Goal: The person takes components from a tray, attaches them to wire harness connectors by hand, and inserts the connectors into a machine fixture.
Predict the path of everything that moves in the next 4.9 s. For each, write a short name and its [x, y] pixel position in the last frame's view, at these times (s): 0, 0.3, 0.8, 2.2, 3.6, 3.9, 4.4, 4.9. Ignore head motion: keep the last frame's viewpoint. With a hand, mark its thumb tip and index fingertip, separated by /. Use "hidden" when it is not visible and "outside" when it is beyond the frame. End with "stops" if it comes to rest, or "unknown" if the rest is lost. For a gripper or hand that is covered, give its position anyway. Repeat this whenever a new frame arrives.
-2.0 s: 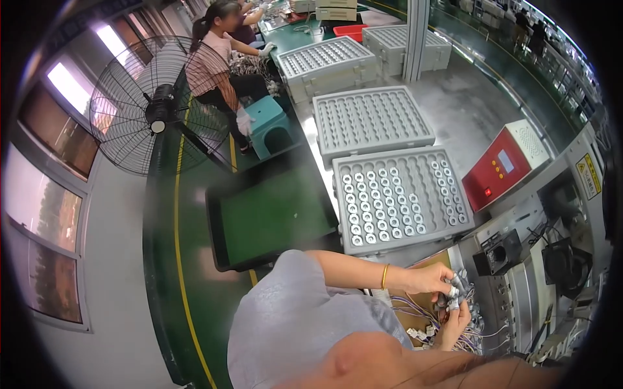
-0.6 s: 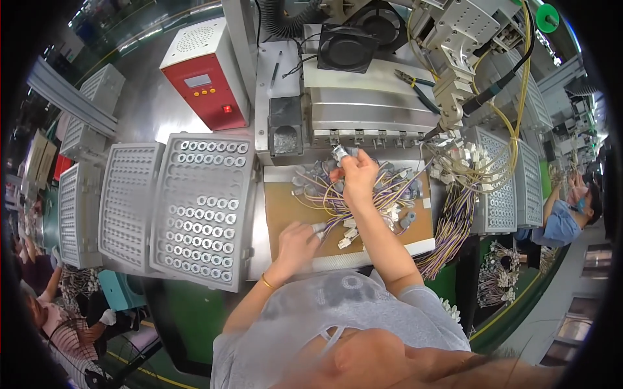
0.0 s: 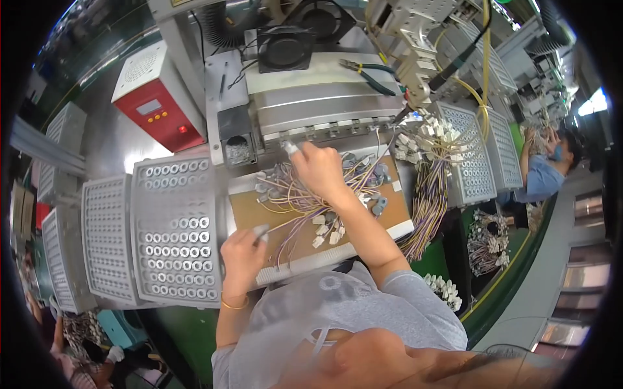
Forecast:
purple and yellow wire harness: [287, 223] [276, 225] [295, 219] [296, 216] [290, 217] [305, 215] [335, 172] [331, 177]
silver ring component: [174, 225] [174, 225] [174, 225] [278, 220] [280, 216] [292, 217] [326, 147] [325, 152]
left hand: [262, 239]/[266, 230] [257, 238]/[259, 226] [225, 226]/[218, 216] [280, 227]/[274, 206] [271, 217]/[277, 205] [289, 219]/[290, 203] [293, 229]/[297, 220] [289, 231]/[292, 221]
right hand: [301, 150]/[305, 157] [286, 224]/[287, 214] [293, 226]/[290, 221] [291, 216]/[294, 216] [292, 222]/[287, 215] [297, 221]/[290, 213] [334, 150]/[330, 151] [334, 158]/[328, 156]

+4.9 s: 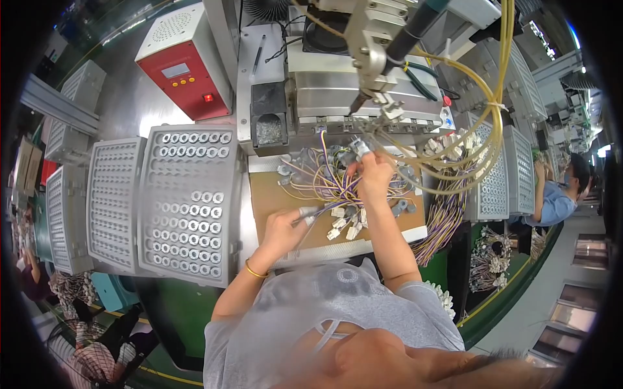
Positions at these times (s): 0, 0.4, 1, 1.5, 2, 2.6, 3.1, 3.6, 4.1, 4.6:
purple and yellow wire harness: [358, 171] [346, 156] hidden hidden hidden hidden hidden hidden [352, 149] [352, 149]
purple and yellow wire harness: hidden [320, 213] [285, 210] [286, 219] [285, 224] [296, 228] [292, 220] [302, 223] [315, 234] [317, 234]
silver ring component: [356, 144] [343, 135] hidden hidden hidden hidden hidden hidden hidden hidden
silver ring component: [197, 196] [197, 196] [197, 196] [197, 196] [197, 196] [186, 193] [253, 205] [276, 220] [286, 228] [290, 230]
left hand: [307, 220]/[311, 209] [293, 228]/[300, 219] [262, 223]/[265, 210] [265, 226]/[265, 214] [239, 214]/[241, 206] [186, 194]/[176, 196] [249, 211]/[249, 196] [277, 224]/[280, 216] [292, 230]/[291, 224] [297, 233]/[296, 225]
right hand: [363, 152]/[358, 149] [356, 135]/[350, 134] [368, 182]/[374, 175] [295, 237]/[300, 230] [293, 236]/[292, 229] [296, 239]/[298, 235] [297, 232]/[300, 229] [313, 232]/[310, 219] [447, 146]/[446, 142] [443, 132]/[452, 122]

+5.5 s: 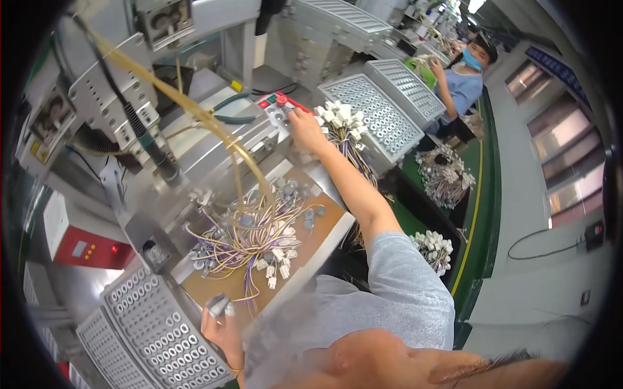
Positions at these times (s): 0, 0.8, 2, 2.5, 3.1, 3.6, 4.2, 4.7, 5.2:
purple and yellow wire harness: [243, 298] [233, 302] [235, 281] [234, 287] [239, 277] [271, 201] [243, 202] [231, 202] [231, 202]
purple and yellow wire harness: hidden hidden hidden hidden hidden hidden [248, 281] [236, 295] [234, 288]
silver ring component: [223, 306] [217, 314] [224, 296] [228, 298] [230, 286] [259, 186] [229, 185] [219, 187] [219, 187]
left hand: [231, 306]/[227, 302] [225, 311]/[218, 307] [234, 300]/[218, 282] [242, 300]/[224, 284] [236, 283]/[232, 269] [250, 281]/[245, 276] [242, 304]/[240, 293] [222, 312]/[210, 302] [174, 315]/[164, 312]
right hand: [296, 126]/[292, 117] [246, 310]/[238, 303] [245, 282]/[246, 278] [248, 287]/[246, 281] [250, 275]/[239, 272] [264, 187]/[265, 187] [239, 182]/[238, 182] [242, 295]/[232, 292] [240, 289]/[226, 289]

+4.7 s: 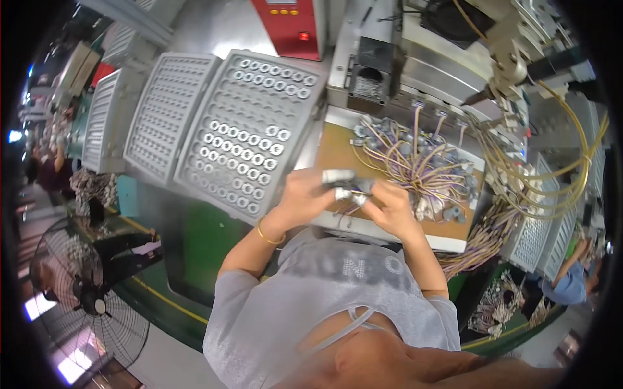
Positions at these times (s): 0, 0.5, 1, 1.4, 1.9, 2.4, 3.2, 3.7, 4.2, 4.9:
purple and yellow wire harness: [368, 193] [372, 186] [381, 181] [382, 187] [402, 195] [463, 176] hidden hidden hidden hidden
purple and yellow wire harness: hidden hidden hidden hidden hidden hidden [351, 175] [381, 193] [385, 178] [388, 187]
silver ring component: [273, 131] [270, 133] [362, 176] [371, 187] [397, 192] [478, 156] hidden hidden hidden hidden
silver ring component: [283, 134] [283, 134] [283, 134] [283, 134] [283, 134] [283, 134] [283, 134] [269, 141] [358, 175] [371, 189]
left hand: [338, 187]/[341, 170] [281, 136]/[275, 124] [359, 186]/[361, 160] [367, 194]/[371, 171] [391, 190]/[401, 171] [373, 195]/[378, 193] [319, 180]/[325, 164] [281, 141]/[269, 135] [353, 182]/[358, 161] [366, 199]/[372, 172]
right hand: [370, 198]/[368, 187] [374, 192]/[367, 180] [375, 185]/[376, 186] [381, 191]/[386, 194] [396, 195]/[392, 183] [480, 151]/[479, 154] [420, 189]/[424, 179] [378, 196]/[375, 191] [379, 182]/[378, 183] [381, 190]/[385, 194]

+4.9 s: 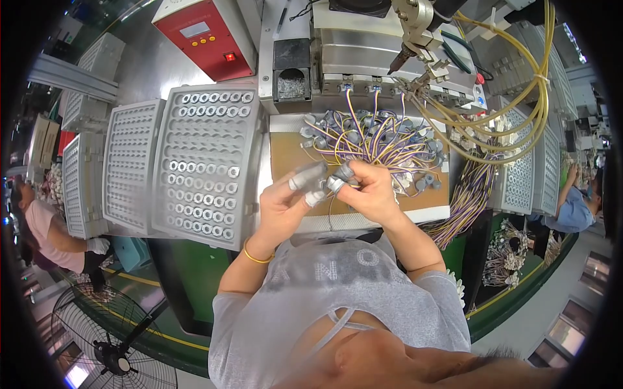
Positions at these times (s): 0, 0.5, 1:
purple and yellow wire harness: [341, 178] [360, 182] [440, 135]
silver ring component: [324, 185] [351, 182] [446, 111]
left hand: [321, 196]/[320, 168] [340, 183]/[345, 163] [341, 191]/[346, 183]
right hand: [336, 182]/[340, 185] [354, 183]/[348, 177] [449, 117]/[447, 116]

